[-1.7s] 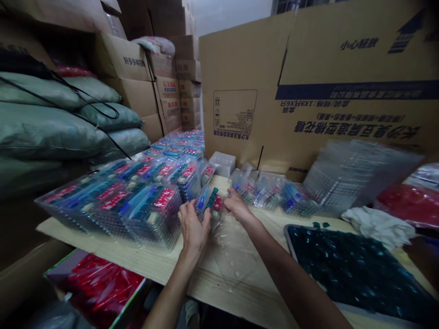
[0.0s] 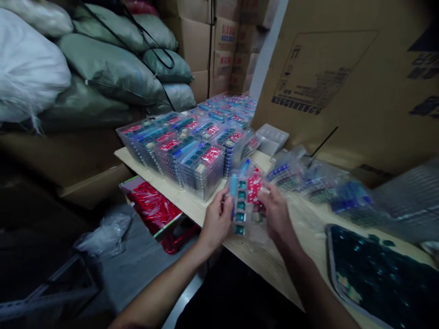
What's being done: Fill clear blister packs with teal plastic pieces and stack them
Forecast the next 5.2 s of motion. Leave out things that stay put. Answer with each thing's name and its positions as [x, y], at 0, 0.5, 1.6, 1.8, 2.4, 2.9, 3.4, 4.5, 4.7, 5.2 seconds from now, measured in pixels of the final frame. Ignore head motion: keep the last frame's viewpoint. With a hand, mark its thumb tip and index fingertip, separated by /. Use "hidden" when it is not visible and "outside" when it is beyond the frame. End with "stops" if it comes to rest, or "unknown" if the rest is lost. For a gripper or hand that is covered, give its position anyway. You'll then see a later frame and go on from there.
clear blister tray with a row of teal pieces: [241, 206] [216, 214] [217, 206] [221, 211] [222, 212] [220, 202] stops
blister pack with blue tool and red packet: [247, 201] [221, 216] [222, 212] [224, 213] [226, 215] [224, 205] stops
clear blister tray: [259, 223] [259, 223] [259, 223] [259, 223] [259, 223] [259, 223] [263, 229] [293, 231] [296, 236] [307, 251]
teal plastic piece: hidden hidden hidden hidden hidden hidden hidden [338, 260] [329, 253] [318, 254]
left hand: [232, 197]/[232, 190] [220, 258]/[218, 219] [212, 231]/[214, 216] [213, 232]/[217, 218] [221, 237]/[225, 220] [251, 235]/[252, 221] [257, 233]/[270, 225] [307, 257]/[298, 238] [329, 258]/[325, 248] [327, 260]/[320, 251]

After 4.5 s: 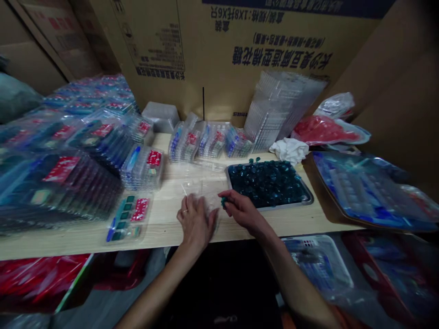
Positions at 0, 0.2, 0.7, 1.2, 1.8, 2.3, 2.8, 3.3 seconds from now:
clear blister tray: [196, 199] [198, 202] [202, 210] [208, 220] stops
teal plastic piece: [224, 200] [218, 199] [213, 205] [212, 206] [212, 208] [214, 210] [211, 205] [210, 208]
left hand: [212, 211]/[205, 200] [217, 203]/[217, 197] [215, 207]/[214, 201] [215, 208]/[213, 206] [217, 213]/[214, 207] [212, 212]/[218, 205] [212, 206]/[209, 202] [211, 209]/[212, 203]
right hand: [225, 205]/[218, 197] [221, 207]/[215, 195] [217, 209]/[213, 207] [218, 214]/[215, 213] [218, 213]/[217, 214] [219, 211]/[217, 210] [215, 210]/[214, 211] [212, 210]/[215, 213]

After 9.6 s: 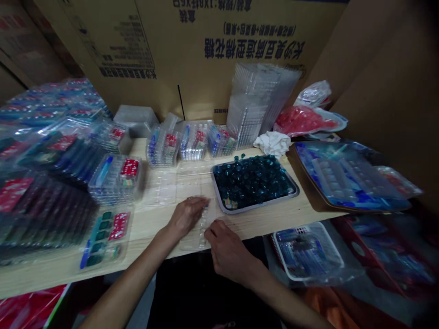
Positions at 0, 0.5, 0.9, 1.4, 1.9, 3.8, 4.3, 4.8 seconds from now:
teal plastic piece: hidden hidden hidden [223, 184] [217, 192] hidden hidden [207, 206]
orange plastic bag: [336, 308] [336, 308] [336, 308] [336, 308] [336, 308] hidden hidden outside
left hand: [202, 207]/[211, 203] [217, 198]/[226, 190] [232, 185]/[235, 179] [225, 185]/[222, 181] [216, 192]/[216, 187] unknown
right hand: [216, 247]/[206, 243] [246, 203]/[239, 195] [245, 196]/[245, 192] [228, 190]/[227, 184] [222, 192]/[219, 191] unknown

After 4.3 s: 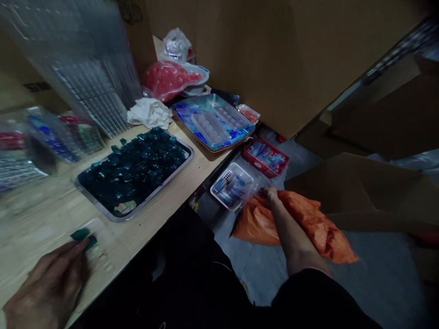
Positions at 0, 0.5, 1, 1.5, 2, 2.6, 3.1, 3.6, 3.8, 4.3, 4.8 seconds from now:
teal plastic piece: hidden hidden hidden [110, 173] [76, 189] [57, 222] [43, 240] [12, 284] [33, 282] [7, 293] [7, 287]

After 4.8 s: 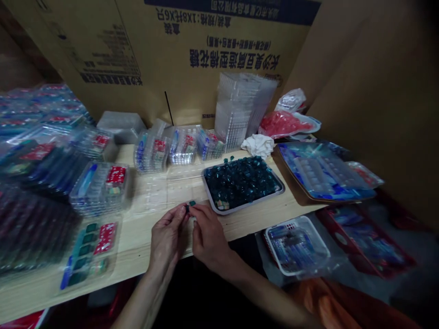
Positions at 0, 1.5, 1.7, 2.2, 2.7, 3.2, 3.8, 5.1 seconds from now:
teal plastic piece: [187, 209] [198, 222] stops
teal plastic piece: hidden hidden [233, 189] [198, 209] [200, 208] [205, 206] hidden [201, 235]
left hand: [187, 208]/[183, 205] [197, 226]/[201, 224] [197, 227]/[202, 222] [201, 214]/[199, 204] [199, 210]/[194, 205] [192, 207]/[189, 208] [194, 209]/[189, 210] [197, 243]/[203, 233]
right hand: [196, 229]/[186, 210] [236, 197]/[237, 191] [233, 194]/[233, 187] [204, 217]/[200, 208] [203, 214]/[201, 208] [208, 209]/[201, 207] [195, 211]/[193, 217] [211, 230]/[206, 231]

